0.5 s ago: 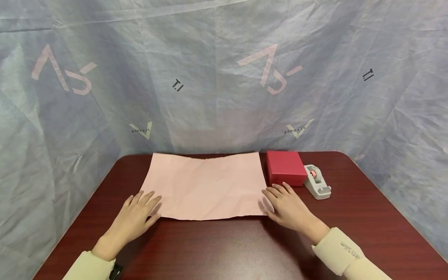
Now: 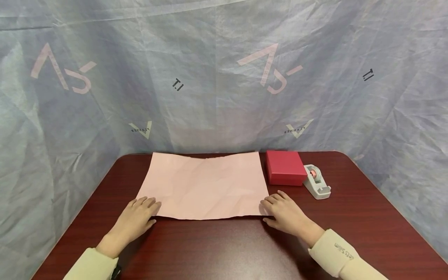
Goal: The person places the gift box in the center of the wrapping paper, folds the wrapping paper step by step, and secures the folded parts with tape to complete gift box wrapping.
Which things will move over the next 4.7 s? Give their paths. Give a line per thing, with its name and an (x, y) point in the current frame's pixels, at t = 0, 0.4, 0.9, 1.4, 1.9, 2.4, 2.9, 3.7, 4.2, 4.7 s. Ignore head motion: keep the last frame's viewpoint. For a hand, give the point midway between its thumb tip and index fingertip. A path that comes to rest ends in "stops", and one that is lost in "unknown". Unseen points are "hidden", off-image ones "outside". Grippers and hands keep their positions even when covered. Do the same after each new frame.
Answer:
pink wrapping paper: (205, 187) (205, 186) (204, 188) (206, 194) (207, 202) (208, 206) stops
left hand: (157, 213) (154, 211) (153, 211) (151, 218) (149, 230) (151, 237) (156, 239) (192, 196) (228, 179) (256, 173)
right hand: (264, 212) (267, 211) (270, 209) (275, 212) (278, 223) (278, 237) (276, 240) (288, 190) (298, 175) (299, 171)

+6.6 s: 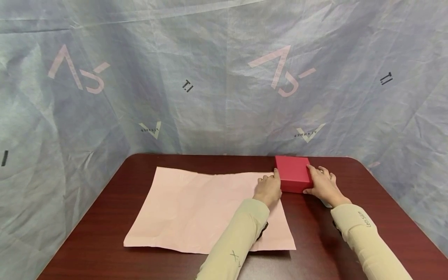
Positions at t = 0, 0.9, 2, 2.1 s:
red gift box: (294, 174) (296, 171) (273, 165) (267, 166)
left hand: (279, 178) (282, 176) (257, 170) (252, 171)
right hand: (308, 178) (309, 175) (285, 170) (280, 171)

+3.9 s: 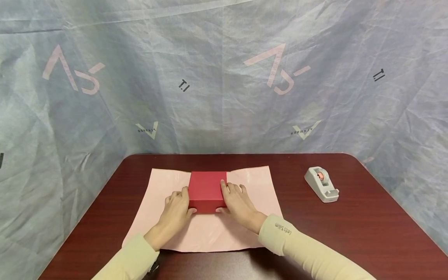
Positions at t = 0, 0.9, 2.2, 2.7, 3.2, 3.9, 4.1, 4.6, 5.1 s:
pink wrapping paper: (209, 208) (210, 208) (240, 205) (247, 204) stops
red gift box: (208, 192) (207, 194) (239, 192) (247, 190) stops
left hand: (192, 200) (192, 202) (222, 198) (229, 197) (229, 204) (229, 206) (228, 206) (218, 203) (199, 204)
right hand: (219, 196) (230, 202) (265, 206) (271, 204) (264, 201) (268, 202) (269, 203) (284, 200) (312, 199)

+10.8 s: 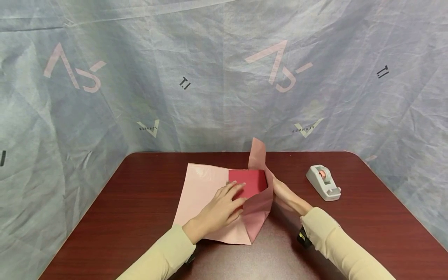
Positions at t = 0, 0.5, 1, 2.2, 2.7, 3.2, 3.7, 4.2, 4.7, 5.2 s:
left hand: (245, 207) (255, 219) (258, 217) (262, 233) (250, 209) (241, 195) (256, 177) (258, 173) (260, 171) (261, 169)

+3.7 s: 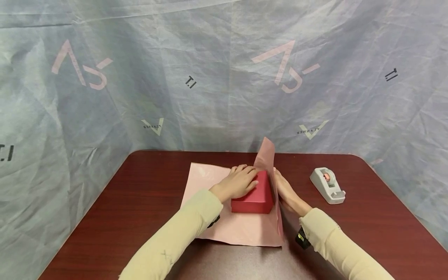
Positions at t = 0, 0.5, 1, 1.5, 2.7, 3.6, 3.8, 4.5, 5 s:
left hand: (259, 177) (262, 174) (264, 172) (265, 170) (236, 172) (238, 176) stops
right hand: (272, 166) (271, 167) (270, 166) (270, 167) (258, 175) (266, 171) (266, 168) (267, 163) (266, 176)

